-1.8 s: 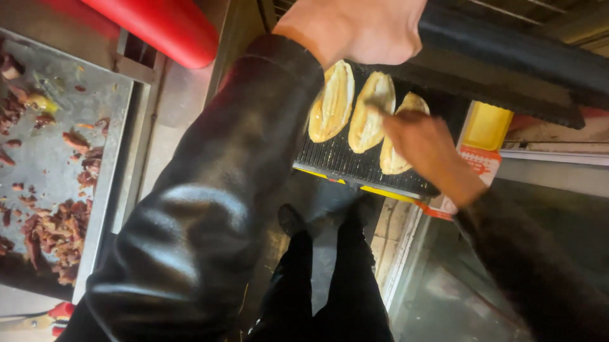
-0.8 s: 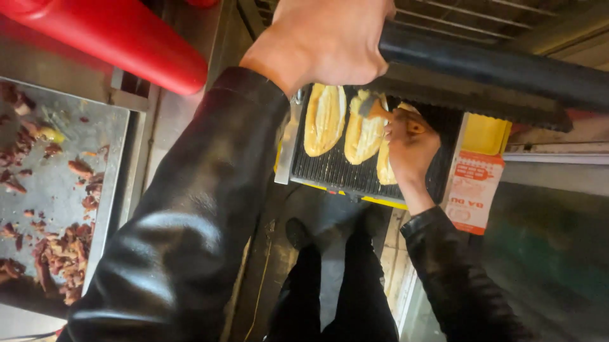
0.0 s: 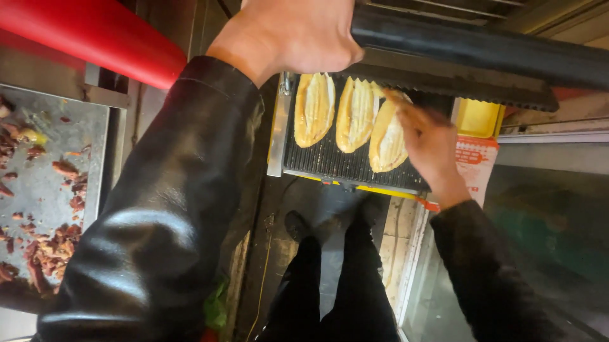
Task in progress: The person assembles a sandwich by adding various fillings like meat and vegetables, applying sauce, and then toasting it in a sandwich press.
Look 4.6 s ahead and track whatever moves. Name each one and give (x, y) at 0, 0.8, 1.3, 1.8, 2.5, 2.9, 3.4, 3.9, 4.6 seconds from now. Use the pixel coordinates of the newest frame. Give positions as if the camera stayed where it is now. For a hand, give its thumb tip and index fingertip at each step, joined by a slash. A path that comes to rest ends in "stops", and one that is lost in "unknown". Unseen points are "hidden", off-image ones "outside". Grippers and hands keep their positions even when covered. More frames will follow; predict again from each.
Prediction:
sandwich press lid with black handle: (414, 59) (418, 58) (429, 61) (435, 74) (431, 78) (443, 82) (440, 81) (437, 80) (434, 78)
basting brush with wooden handle: (392, 98) (367, 128) (396, 136) (531, 124) (540, 127) (513, 133) (525, 131) (523, 125) (515, 123)
left hand: (362, 56)/(345, 47) (362, 46)/(329, 55) (355, 57)/(328, 44) (345, 65)/(338, 24) (342, 86)/(331, 77) (355, 80)/(359, 50) (346, 82)/(350, 51) (339, 81)/(340, 50) (335, 82)/(343, 49)
right hand: (394, 115)/(395, 104) (377, 153)/(366, 126) (420, 159)/(417, 148) (541, 125)/(543, 121) (522, 129)/(525, 122) (506, 134)/(501, 128) (514, 130)/(517, 124) (518, 122)/(516, 118) (503, 124)/(502, 122)

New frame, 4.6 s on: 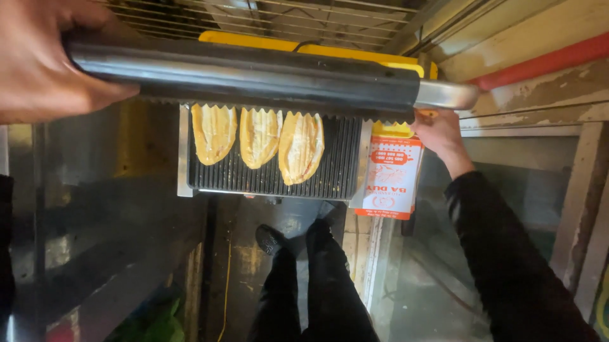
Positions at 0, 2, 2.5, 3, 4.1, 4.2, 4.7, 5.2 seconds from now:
sandwich press lid with black handle: (274, 80) (252, 65) (239, 62) (225, 59) (252, 61) (253, 64) (259, 64) (257, 87)
basting brush with wooden handle: (424, 114) hidden (296, 100) (294, 91) (305, 135) (319, 118) (337, 108) (348, 138)
left hand: (139, 95)/(147, 55) (137, 63)/(118, 73) unknown
right hand: (413, 115)/(413, 113) (410, 104)/(421, 122) (297, 120)/(292, 111) (308, 115)/(293, 99) (320, 142)/(316, 141) (326, 124)/(321, 117) (356, 107)/(351, 107) (355, 159)/(361, 146)

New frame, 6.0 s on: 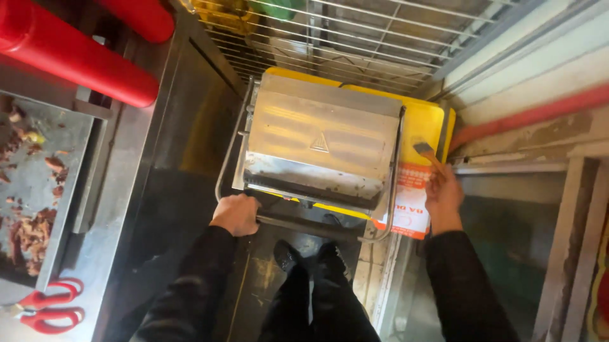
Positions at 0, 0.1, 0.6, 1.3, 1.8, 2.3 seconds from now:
sandwich press lid with black handle: (322, 144) (318, 149) (276, 161) stops
metal tongs: hidden hidden outside outside outside (315, 221)
left hand: (251, 223)/(249, 219) (249, 222)/(246, 220) (236, 263)/(229, 239) outside outside (248, 240)/(241, 201)
right hand: (447, 164)/(440, 166) (442, 152)/(432, 157) (293, 83)/(297, 83) outside outside (325, 256)/(331, 240)

